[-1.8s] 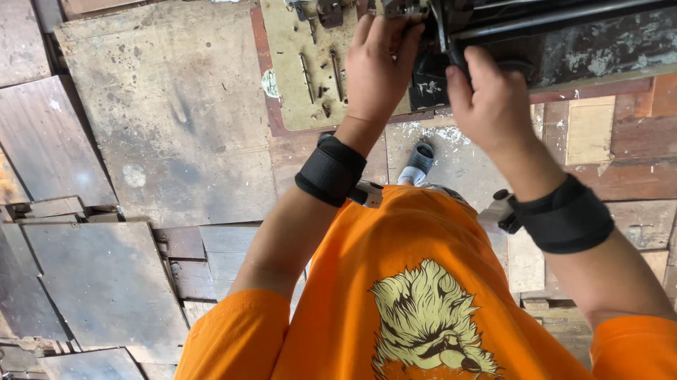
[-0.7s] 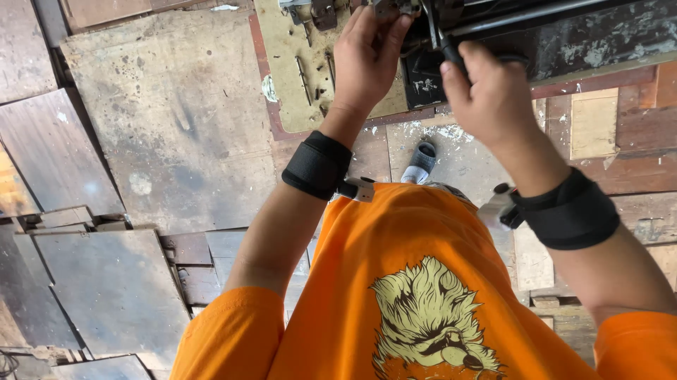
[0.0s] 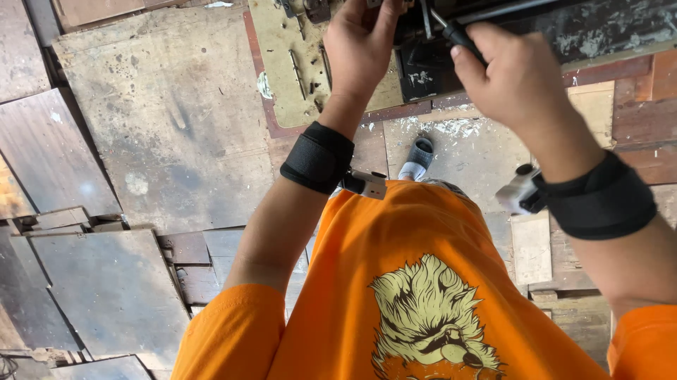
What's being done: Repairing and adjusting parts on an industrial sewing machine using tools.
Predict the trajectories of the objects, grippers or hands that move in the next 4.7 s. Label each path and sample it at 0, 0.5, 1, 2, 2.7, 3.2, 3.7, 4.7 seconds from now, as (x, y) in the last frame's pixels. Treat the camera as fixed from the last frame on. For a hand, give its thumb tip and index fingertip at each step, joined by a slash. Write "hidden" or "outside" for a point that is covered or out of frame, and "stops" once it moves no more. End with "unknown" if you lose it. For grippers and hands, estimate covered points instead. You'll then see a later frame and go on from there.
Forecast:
black-handled screwdriver: (453, 31) (450, 58) (454, 48) (453, 97) (451, 98) (452, 99) (465, 99) (507, 96)
round metal rotary hook: hidden hidden hidden (278, 45) (277, 41) (276, 37) (274, 32) (274, 32)
left hand: outside/(390, 6) (403, 3)/(389, 11) (399, 18)/(389, 22) (291, 52)/(270, 13) (296, 55)/(274, 5) (334, 40)/(320, 33) (381, 63)/(364, 38) outside
right hand: (458, 52)/(467, 52) (450, 75)/(458, 76) (463, 61)/(471, 43) (455, 114)/(461, 99) (449, 115)/(458, 103) (452, 114)/(461, 99) (466, 114)/(474, 100) (513, 110)/(516, 95)

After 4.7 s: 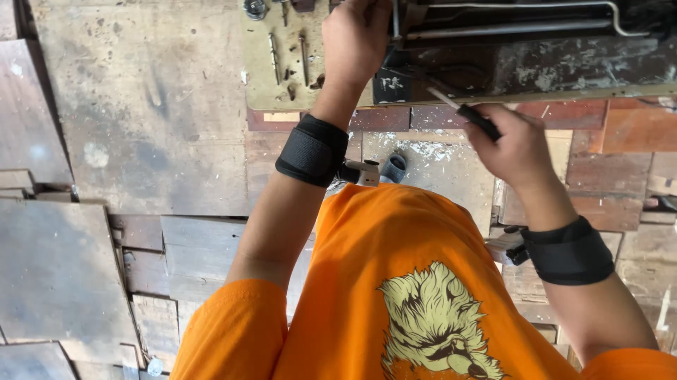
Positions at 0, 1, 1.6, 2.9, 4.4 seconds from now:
black-handled screwdriver: (465, 111) (426, 64) (403, 33) (401, 34) (409, 38)
left hand: outside/(378, 2) (401, 59)/(392, 11) (403, 68)/(409, 31) (407, 67)/(416, 31) (409, 69)/(415, 36)
right hand: (469, 124)/(473, 112) (437, 80)/(451, 66) (413, 46)/(427, 26) (417, 49)/(425, 41) (424, 44)/(433, 44)

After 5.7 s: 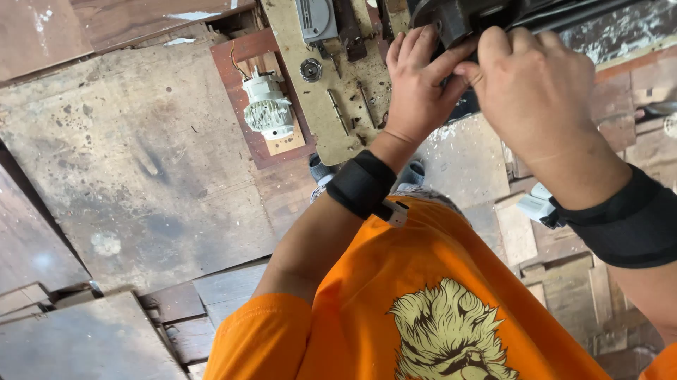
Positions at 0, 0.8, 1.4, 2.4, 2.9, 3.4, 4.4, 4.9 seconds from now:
black-handled screwdriver: hidden hidden (480, 62) (495, 54) (503, 49) (546, 56) (515, 117) (494, 112)
left hand: (471, 72)/(472, 37) (480, 59)/(469, 40) (483, 69)/(478, 25) (463, 57)/(462, 25) (448, 71)/(434, 45) (460, 70)/(434, 34) (468, 63)/(452, 78) (460, 54)/(455, 72)
right hand: (460, 71)/(503, 60) (478, 54)/(526, 49) (499, 55)/(519, 41) (517, 41)/(514, 37) (533, 48)/(541, 38) (610, 63)/(621, 48) (494, 68)/(491, 78) (483, 51)/(477, 64)

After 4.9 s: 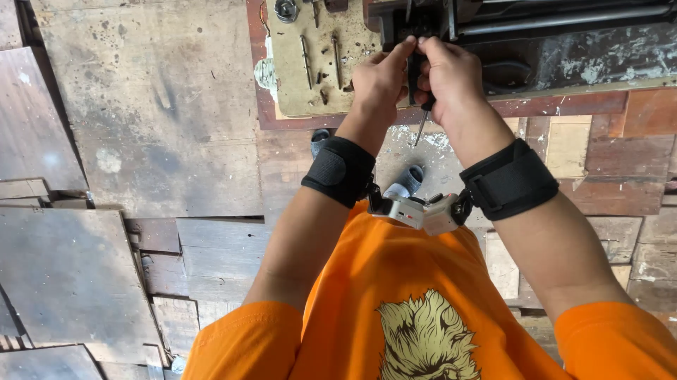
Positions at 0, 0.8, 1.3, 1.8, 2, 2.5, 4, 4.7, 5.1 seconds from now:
black-handled screwdriver: (427, 104) (450, 111) (441, 96) (429, 92) (430, 92) (481, 99) (396, 4) (401, 11) (414, 27)
left hand: (409, 39)/(406, 59) (417, 55)/(413, 64) (416, 35)/(414, 50) (407, 27)/(403, 39) (403, 27)/(401, 39) (413, 47)/(376, 30) (401, 58)/(388, 14) (404, 58)/(390, 14) (387, 60)/(371, 5)
right hand: (423, 38)/(418, 52) (423, 51)/(420, 59) (422, 26)/(416, 47) (418, 23)/(414, 43) (415, 21)/(412, 44) (473, 64)/(466, 62) (393, 20)/(398, 2) (398, 26)/(404, 12) (421, 39)/(424, 35)

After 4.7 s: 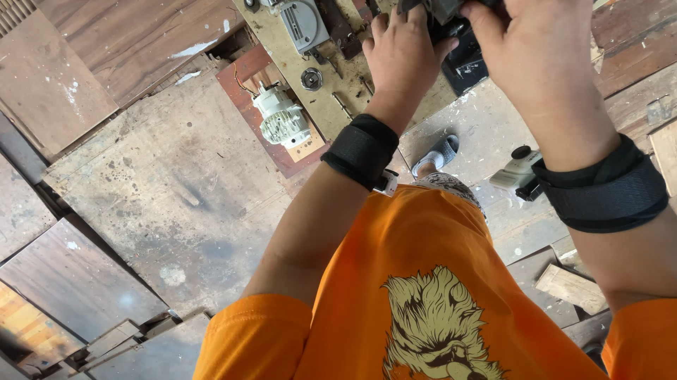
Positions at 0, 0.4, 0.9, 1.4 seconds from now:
black-handled screwdriver: (481, 3) (494, 10) (497, 11) (524, 3)
left hand: (454, 44)/(421, 11) (449, 56)/(413, 14) (486, 46)/(467, 6) (488, 24)/outside
right hand: (481, 19)/(488, 2) (507, 18)/(511, 13) (527, 17)/(518, 2) (516, 30)/(539, 3)

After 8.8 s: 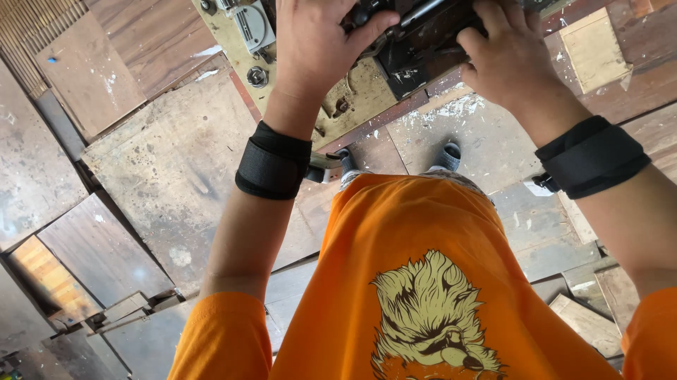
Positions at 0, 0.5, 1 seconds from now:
dark-handled pliers: hidden (438, 69) (412, 77)
right hand: (469, 66)/(475, 47) (459, 79)/(465, 67) (429, 69)/(446, 97)

